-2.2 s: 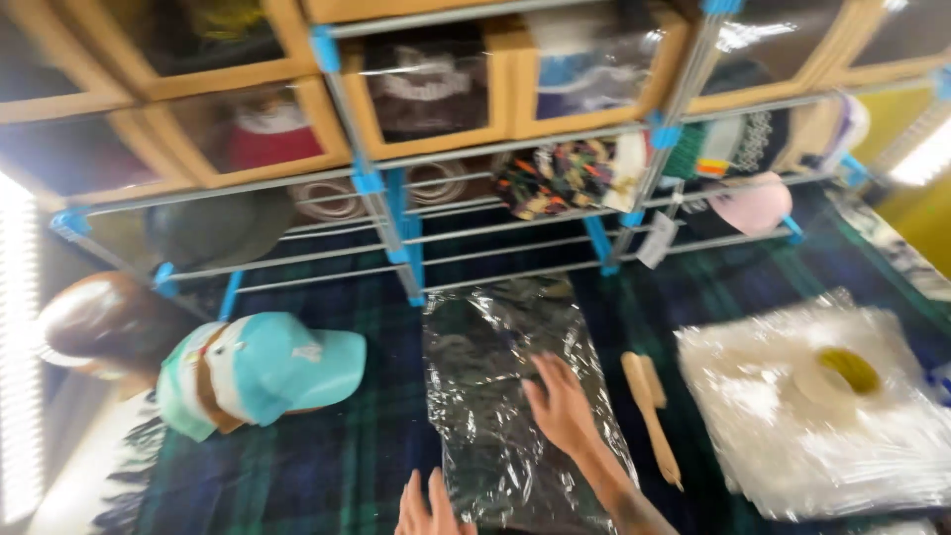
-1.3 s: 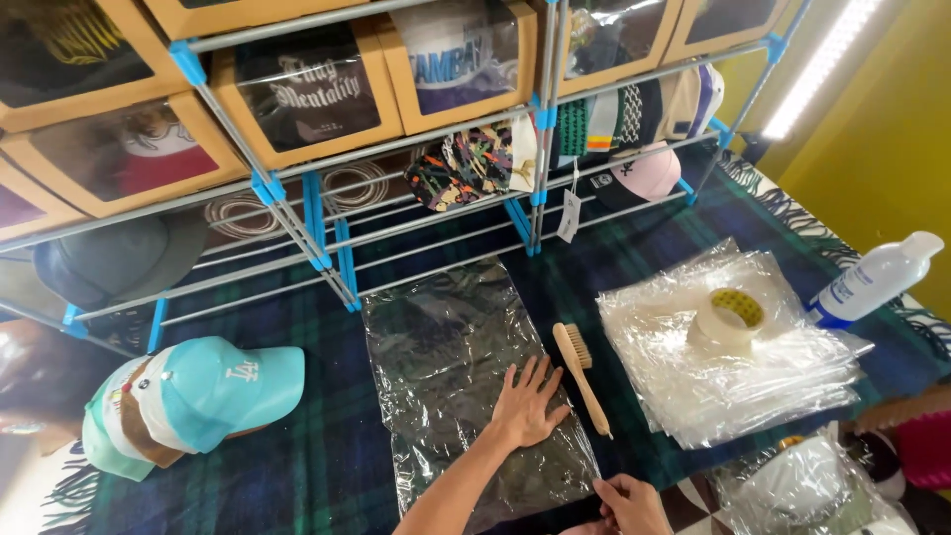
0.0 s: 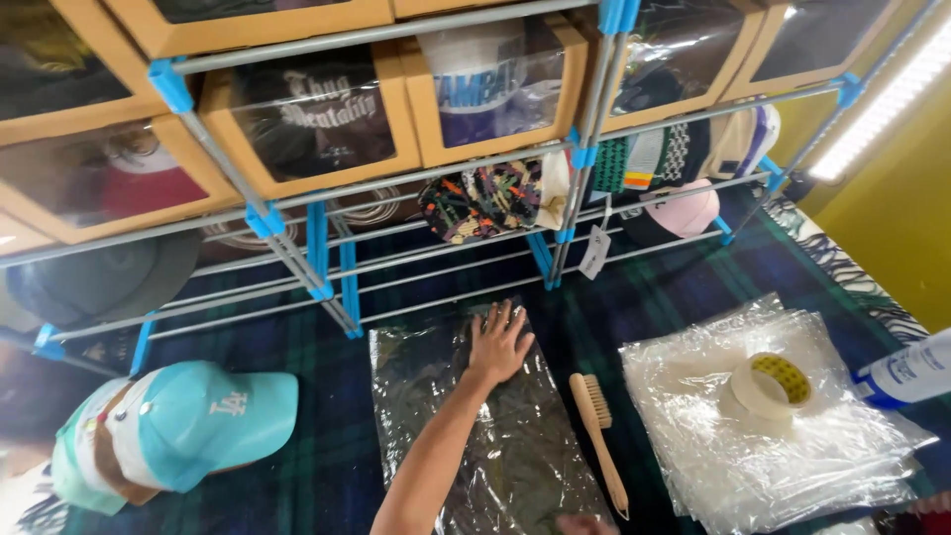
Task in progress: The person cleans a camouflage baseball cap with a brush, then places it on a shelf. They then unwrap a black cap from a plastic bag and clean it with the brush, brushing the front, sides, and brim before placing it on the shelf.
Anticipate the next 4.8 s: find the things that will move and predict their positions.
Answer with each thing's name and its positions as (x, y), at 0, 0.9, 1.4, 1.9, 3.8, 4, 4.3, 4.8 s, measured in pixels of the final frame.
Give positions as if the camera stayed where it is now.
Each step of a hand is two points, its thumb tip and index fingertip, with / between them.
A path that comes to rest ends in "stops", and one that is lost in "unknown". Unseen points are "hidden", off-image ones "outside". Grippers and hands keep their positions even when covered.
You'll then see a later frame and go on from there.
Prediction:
flat clear plastic bag: (478, 431) (481, 464) (477, 473) (488, 457) (463, 445) (461, 441) (464, 458) (445, 410)
left hand: (532, 333)/(524, 309) outside outside outside (519, 335)/(511, 310) (456, 413)/(474, 387) outside/(372, 510) (364, 507)/(375, 507)
right hand: (566, 523)/(581, 492) outside (354, 507)/(335, 478) (355, 392)/(348, 358) unknown

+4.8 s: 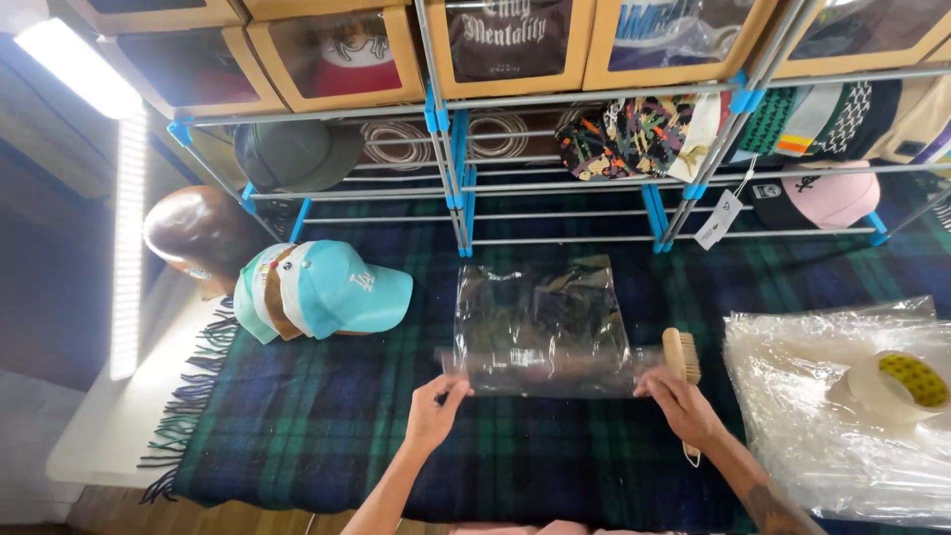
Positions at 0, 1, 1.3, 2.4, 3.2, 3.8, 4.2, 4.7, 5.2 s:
flat clear plastic bag: (542, 330) (546, 347) (548, 348) (551, 355) stops
left hand: (465, 383)/(471, 389) (461, 377)/(459, 376) (466, 381)/(456, 357) (517, 335)/(504, 304) (555, 392)/(546, 359) (497, 397)/(474, 363) (499, 396)/(475, 363) (500, 344)/(481, 316) (536, 346)/(528, 322)
right hand: (650, 381)/(636, 392) (637, 344)/(631, 370) (635, 363)/(631, 365) (526, 319)/(546, 296) (597, 313)/(622, 295) (495, 383)/(512, 345) (605, 380)/(634, 354) (580, 393)/(600, 361) (561, 339)/(575, 318)

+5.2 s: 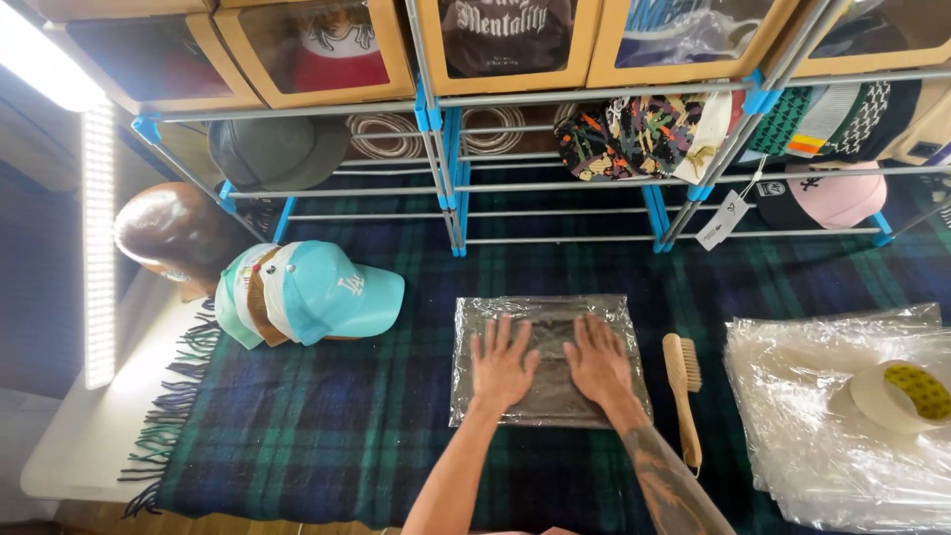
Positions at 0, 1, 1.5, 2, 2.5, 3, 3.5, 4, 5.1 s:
flat clear plastic bag: (547, 361) (546, 362) (557, 334) (621, 294) (863, 288) (821, 380) (840, 393) (854, 388) (854, 388)
roll of clear tape: (903, 398) (903, 398) (903, 398) (903, 398) outside outside (918, 389) stops
left hand: (537, 350)/(528, 323) (448, 354)/(453, 357) (446, 334)/(451, 336) (566, 295)/(581, 300) (810, 284)/(814, 288) (806, 365)/(798, 368) (890, 411)/(884, 356) (883, 455)/(837, 401) (885, 452)/(847, 389)
right hand: (563, 341)/(576, 318) (634, 341)/(641, 360) (677, 325)/(671, 340) (814, 300)/(800, 295) (942, 416)/(947, 411) outside outside outside outside

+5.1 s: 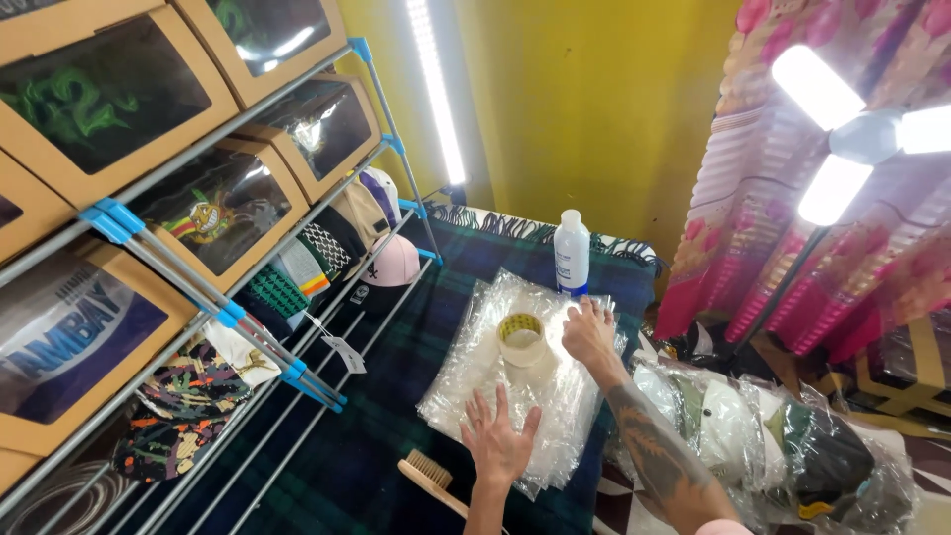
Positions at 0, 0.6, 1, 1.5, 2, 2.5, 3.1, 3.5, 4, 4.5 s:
black cap with blue lettering: (825, 453) (825, 453) (825, 453) (830, 449) (888, 476) (658, 389) outside outside outside outside
crinkled clear plastic bag: (840, 461) (840, 461) (836, 462) (861, 456) (922, 485) (718, 407) outside outside outside outside
left hand: (537, 405)/(497, 383) (584, 377)/(569, 361) (801, 463)/(802, 453) (842, 483)/(807, 450) (893, 465)/(824, 415) (648, 368)/(656, 350) (284, 514)/(281, 507) outside outside outside
right hand: (565, 320)/(569, 310) (668, 337)/(665, 331) (881, 468)/(896, 473) (863, 501)/(895, 514) outside (719, 436)/(735, 463) outside outside outside outside

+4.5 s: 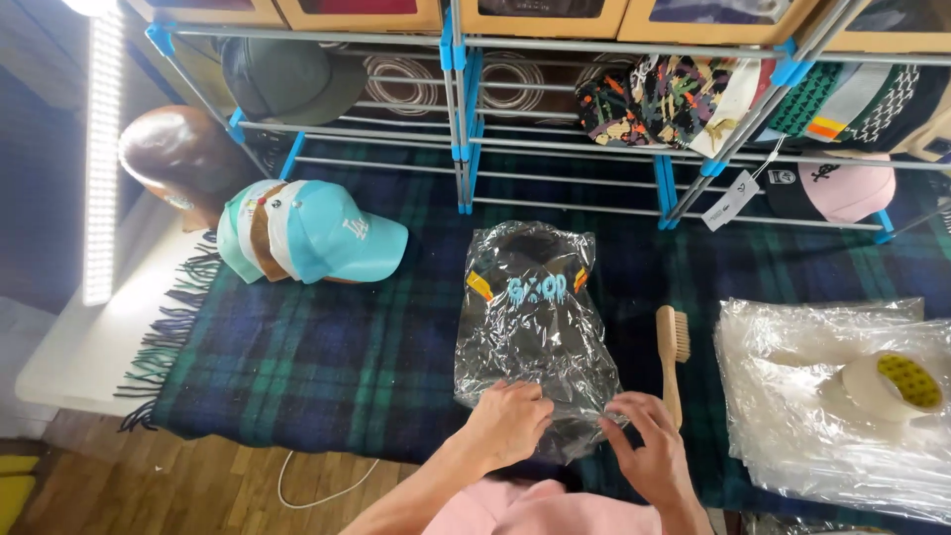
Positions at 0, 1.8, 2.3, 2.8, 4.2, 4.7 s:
black cap with blue lettering: (532, 297) (550, 359) (563, 372) (578, 387) (580, 311) (580, 311)
crinkled clear plastic bag: (535, 339) (557, 346) (579, 307) (591, 136) (679, 281) (660, 294)
left hand: (548, 418)/(538, 419) (536, 198)/(537, 204) (536, 136)/(541, 137) outside/(496, 26) (554, 236)/(562, 234) (517, 233)/(532, 240)
right hand: (604, 422)/(606, 409) (580, 435)/(573, 441) unknown

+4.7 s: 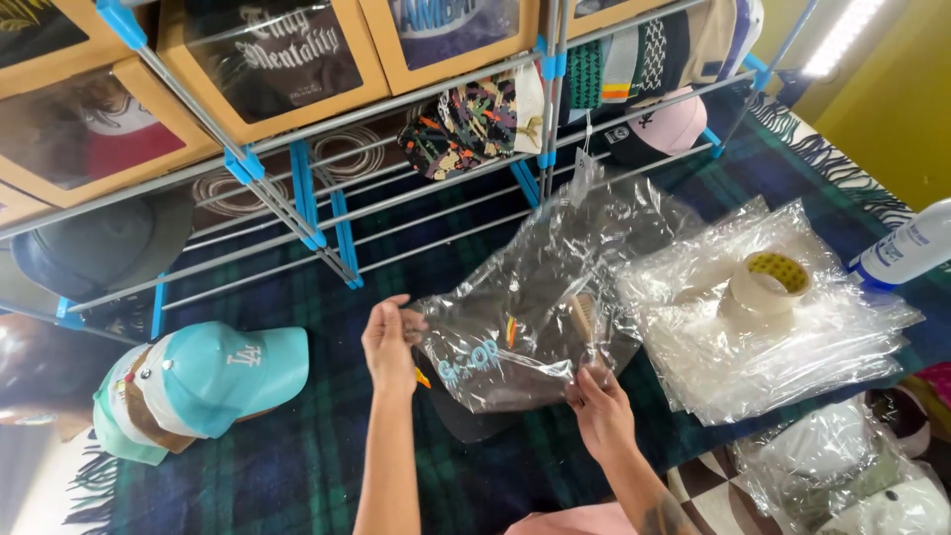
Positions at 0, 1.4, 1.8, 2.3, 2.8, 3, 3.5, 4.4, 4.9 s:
black cap with blue lettering: (475, 369) (475, 369) (475, 369) (475, 369) (443, 373) (437, 375) (447, 378) (442, 367) (435, 360)
crinkled clear plastic bag: (550, 297) (687, 217) (682, 211) (664, 215) stops
left hand: (391, 304)/(410, 303) (613, 242)/(569, 234) (576, 235)/(562, 220) (437, 332)/(421, 318) (436, 411)/(436, 412) (432, 414)/(428, 408) (427, 400)/(430, 387) (398, 365)/(422, 355) (386, 397)/(418, 372)
right hand: (582, 370)/(583, 370) (677, 258)/(681, 268) (706, 248)/(706, 255) (538, 338)/(551, 329) (499, 374)/(527, 371) (504, 365)/(516, 365) (518, 364)/(508, 358) (517, 315)/(502, 327) (530, 313)/(519, 341)

